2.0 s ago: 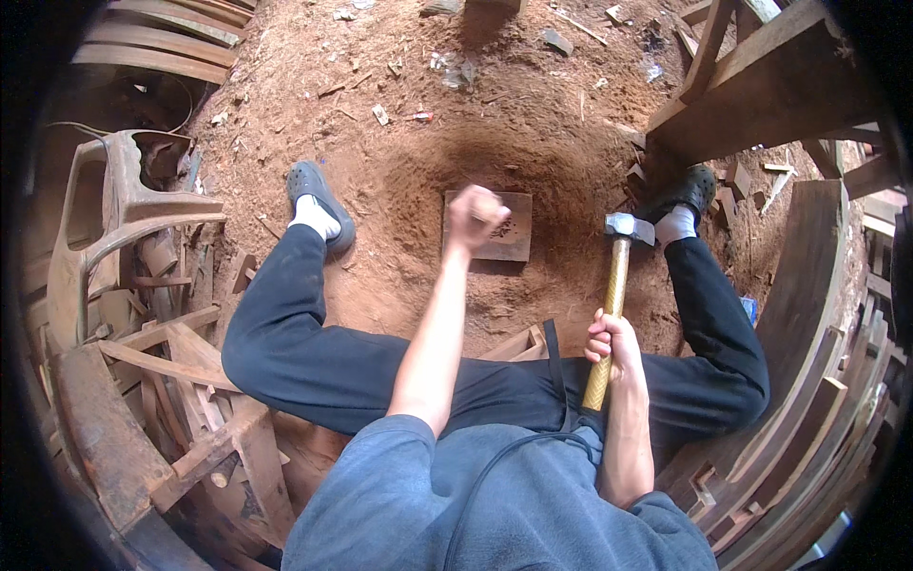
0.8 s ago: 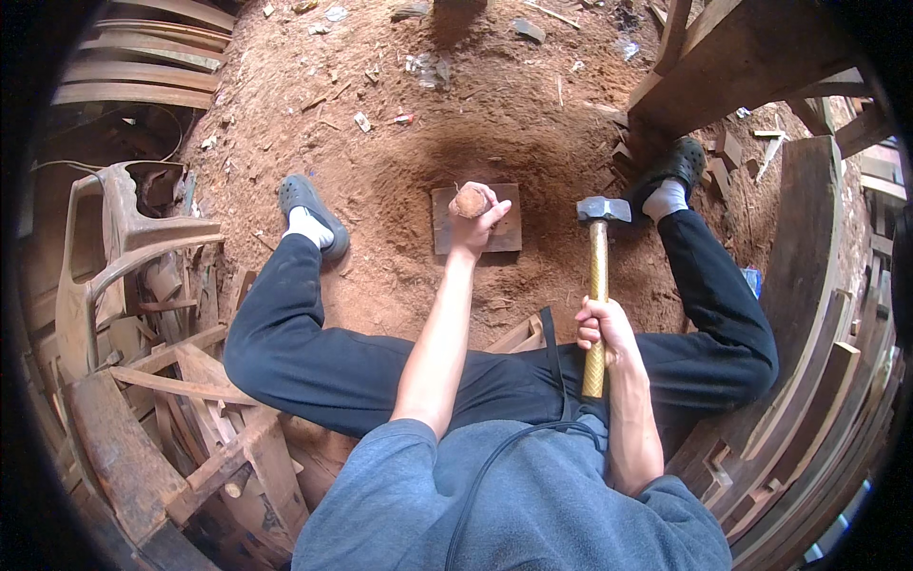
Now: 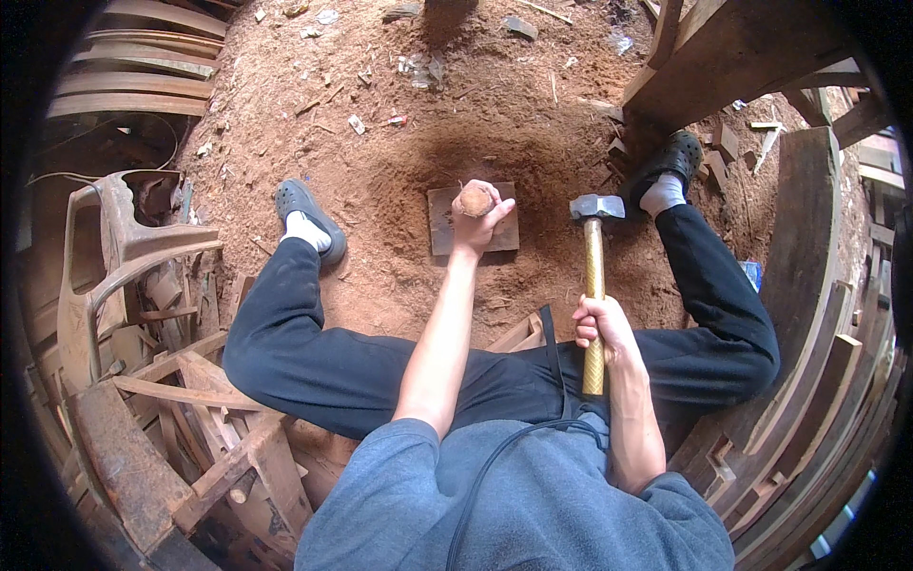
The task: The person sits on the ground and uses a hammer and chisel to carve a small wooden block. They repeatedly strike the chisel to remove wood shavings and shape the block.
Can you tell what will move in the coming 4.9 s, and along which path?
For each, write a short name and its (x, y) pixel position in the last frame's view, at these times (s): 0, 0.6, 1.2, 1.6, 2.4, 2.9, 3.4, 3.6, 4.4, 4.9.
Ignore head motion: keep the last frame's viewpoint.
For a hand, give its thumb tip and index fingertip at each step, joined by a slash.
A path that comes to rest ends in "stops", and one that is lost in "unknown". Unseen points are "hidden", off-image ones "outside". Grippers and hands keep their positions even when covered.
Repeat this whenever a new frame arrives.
hammer with yellow handle: (593, 268) (592, 268) (590, 269) (589, 269) (594, 256) (544, 255) (552, 257) (549, 258) (547, 251) (553, 247)
wooden-handled chisel: (474, 204) (472, 203) (473, 203) (474, 202) (502, 206) (501, 214) (512, 215) stops
left hand: (510, 202)/(495, 198) (508, 200)/(493, 197) (510, 201)/(493, 194) (509, 200)/(492, 194) (534, 206)/(513, 197) (536, 210)/(519, 198) (528, 242)/(537, 210) (531, 243)/(539, 203) (536, 224)/(527, 199) (543, 231)/(531, 186)
right hand: (579, 307)/(586, 307) (577, 310)/(586, 310) (577, 310)/(585, 311) (576, 312)/(587, 309) (580, 318)/(588, 315) (552, 312)/(562, 298) (539, 312)/(559, 312) (535, 306)/(559, 312) (539, 299)/(564, 303) (541, 296)/(564, 301)

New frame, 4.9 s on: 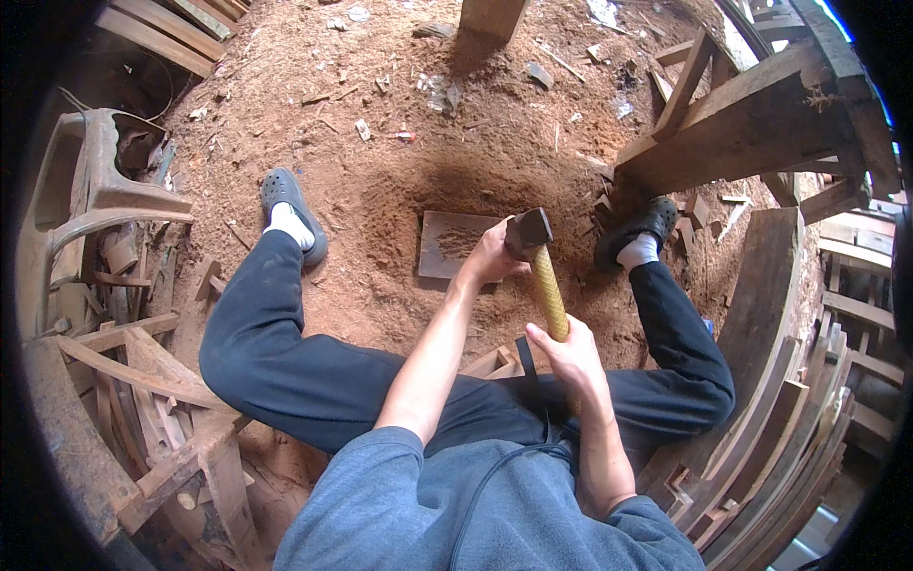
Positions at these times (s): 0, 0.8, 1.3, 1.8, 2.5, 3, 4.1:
hammer with yellow handle: (546, 284) (549, 287) (648, 268) (540, 282) (612, 240) (555, 258) (575, 297)
left hand: (532, 269)/(529, 226) (532, 252)/(529, 230) (536, 245)/(526, 233) (527, 240)/(524, 234) (514, 238)/(506, 233) (511, 229)/(509, 228) (511, 241)/(506, 233)
right hand: (530, 328)/(549, 335) (534, 332)/(554, 335) (597, 339)/(611, 335) (562, 323)/(561, 318) (595, 317)/(598, 311) (561, 323)/(560, 312) (561, 361)/(568, 357)

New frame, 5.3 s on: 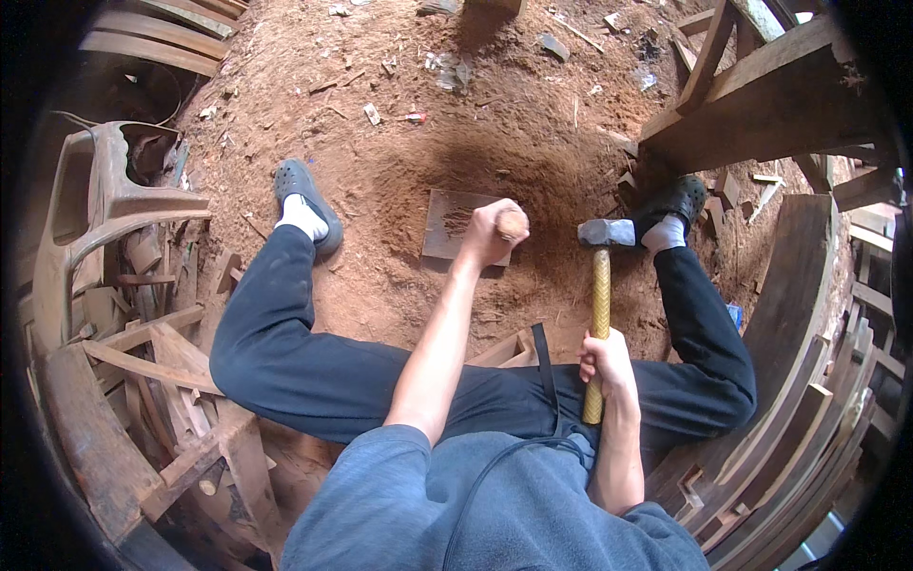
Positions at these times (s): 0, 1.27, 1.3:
left hand: (526, 230)/(516, 216) (500, 244)/(499, 218) (503, 235)/(498, 209)

